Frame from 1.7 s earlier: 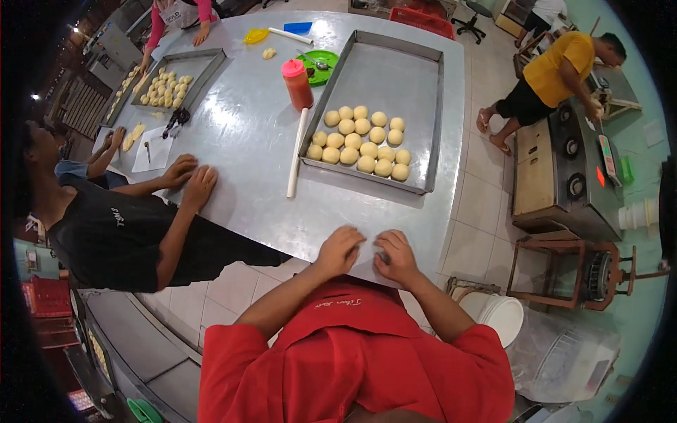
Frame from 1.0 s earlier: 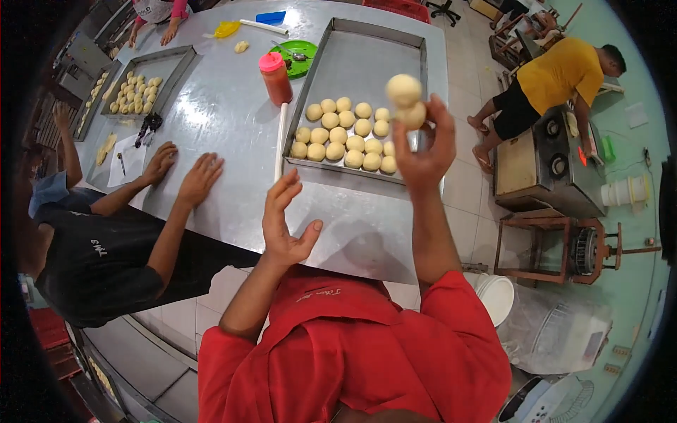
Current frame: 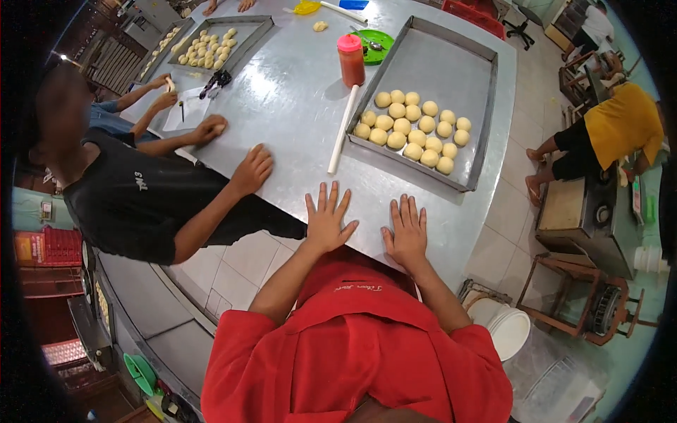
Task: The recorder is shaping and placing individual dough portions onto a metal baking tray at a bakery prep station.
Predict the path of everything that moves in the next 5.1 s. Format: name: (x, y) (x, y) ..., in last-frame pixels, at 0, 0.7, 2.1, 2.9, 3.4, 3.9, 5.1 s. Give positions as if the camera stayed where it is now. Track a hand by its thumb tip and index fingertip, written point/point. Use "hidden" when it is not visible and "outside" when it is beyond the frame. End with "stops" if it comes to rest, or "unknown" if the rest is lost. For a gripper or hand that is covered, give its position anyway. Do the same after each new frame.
left hand: (356, 223)/(348, 191) (341, 267)/(334, 241) (289, 354)/(292, 353) (231, 327)/(235, 328) (208, 325)/(212, 325) (178, 299)/(180, 300) (141, 254)/(145, 257)
right hand: (385, 230)/(395, 202) (388, 223)/(404, 196) (289, 277)/(293, 269) (240, 249)/(246, 245) (227, 247)/(236, 244) (201, 239)/(210, 234) (168, 201)/(172, 202)

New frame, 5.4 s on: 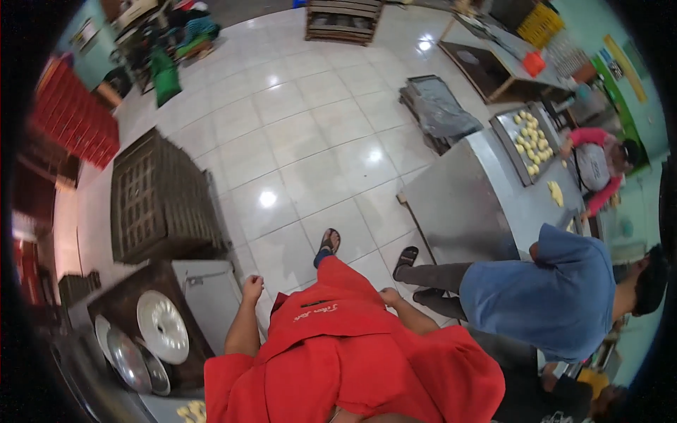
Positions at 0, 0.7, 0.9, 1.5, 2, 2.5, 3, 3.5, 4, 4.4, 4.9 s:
left hand: (262, 278)/(262, 280) (263, 217)/(260, 219) (276, 169)/(275, 174) (314, 133)/(311, 135) (346, 144)/(342, 145) (369, 141)/(368, 142) (383, 129)/(382, 129) (390, 123)/(388, 126) (377, 139)/(370, 150) (353, 157)/(348, 163) (443, 110)/(442, 113)
right hand: (375, 295)/(379, 298) (382, 221)/(382, 226) (377, 253)/(376, 260) (360, 236)/(355, 243) (387, 231)/(381, 237) (414, 221)/(415, 223) (447, 175)/(448, 176) (530, 189)/(529, 191) (541, 204)/(540, 212) (547, 200)/(549, 211) (530, 216)/(530, 222)

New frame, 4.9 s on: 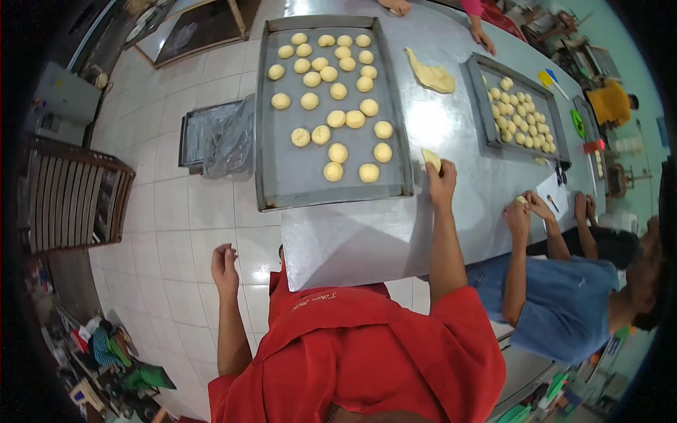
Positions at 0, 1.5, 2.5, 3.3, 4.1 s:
small dough portion: (432, 160) (250, 290) (253, 262) (248, 277) hidden
small dough portion: hidden (434, 92) (442, 233) hidden hidden
left hand: (229, 252)/(232, 249) (234, 269)/(241, 276) (247, 237)/(252, 251) (236, 248)/(241, 266) (258, 247)/(261, 265)
right hand: (426, 162)/(432, 162) (424, 91)/(433, 92) (433, 227)/(442, 224) (450, 210)/(453, 211) (432, 222)/(435, 221)

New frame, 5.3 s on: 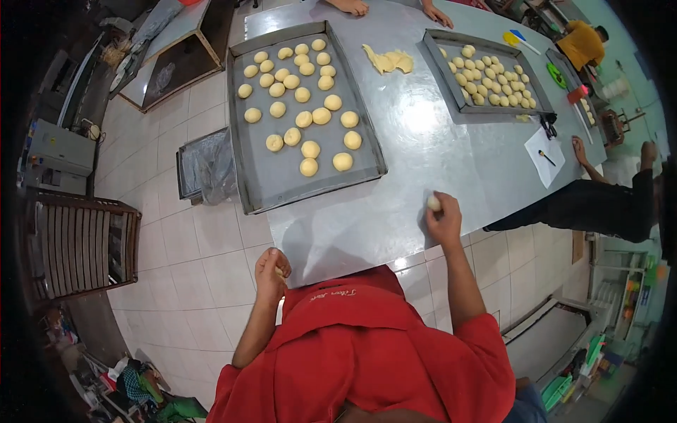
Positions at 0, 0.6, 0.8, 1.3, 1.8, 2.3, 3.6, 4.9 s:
small dough portion: (280, 273) (288, 251) (293, 238) (450, 200) hidden hidden (478, 188) (282, 166)
small dough portion: (434, 203) (332, 144) stops
small dough portion: hidden hidden hidden hidden hidden hidden (422, 193) (330, 261)
left hand: (274, 248)/(276, 264) (286, 253)/(283, 239) (297, 243)/(291, 231) (330, 223)/(331, 208) (422, 183)/(422, 175) (384, 91)/(371, 76) (419, 189)/(417, 177) (326, 269)/(323, 254)
right hand: (431, 208)/(435, 194) (338, 164)/(340, 150) (313, 231)/(313, 210) (442, 201)/(449, 190) (452, 170)/(457, 167) (460, 164)/(464, 162) (475, 184)/(479, 181) (283, 175)/(278, 160)

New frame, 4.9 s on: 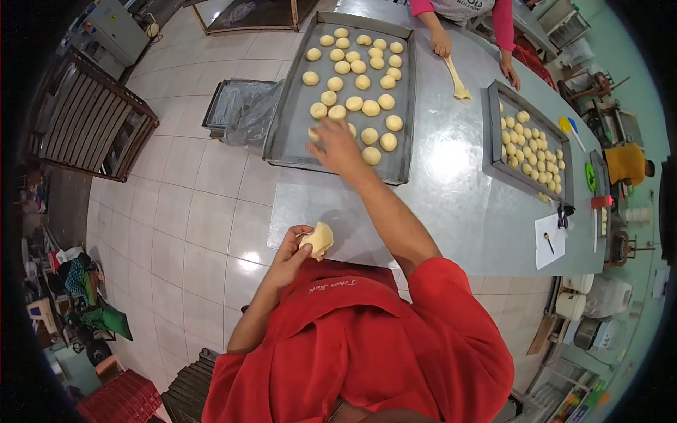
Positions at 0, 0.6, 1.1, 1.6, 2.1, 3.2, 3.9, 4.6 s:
small dough portion: (314, 134) (327, 129) stops
small dough portion: (317, 240) (383, 215) (441, 253) (456, 257) hidden hidden hidden (438, 218)
small dough portion: hidden hidden hidden (453, 251) hidden hidden (487, 245) (488, 224)
left hand: (310, 245)/(313, 231) (372, 217)/(375, 208) (442, 237)/(438, 254) (447, 261)/(452, 256) (443, 236)/(443, 232) (451, 250)/(452, 247) (431, 253)/(432, 246) (439, 223)/(444, 211)
right hand: (313, 142)/(314, 126) (394, 212)/(391, 200) (439, 223)/(444, 238) (453, 256)/(462, 250) (458, 239)/(462, 238) (468, 240)/(471, 238) (485, 240)/(489, 241) (485, 220)/(489, 220)

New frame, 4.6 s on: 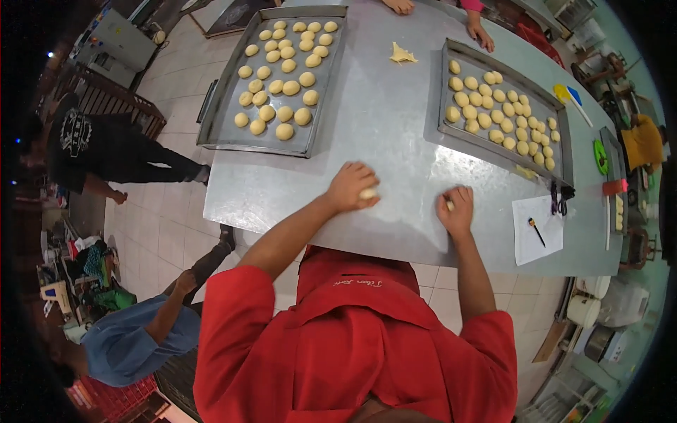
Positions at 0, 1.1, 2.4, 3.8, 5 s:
small dough portion: (368, 195) (239, 120) stops
small dough portion: (450, 205) (352, 188) (247, 62) stops
left hand: (376, 200)/(379, 187) (305, 211)/(293, 186) (302, 211)/(301, 201) (286, 209)/(282, 200) (292, 213)/(282, 192)
right hand: (441, 200)/(445, 200) (365, 191)/(352, 180) (356, 199)/(357, 183) (433, 204)/(445, 190) (370, 212)/(380, 194)

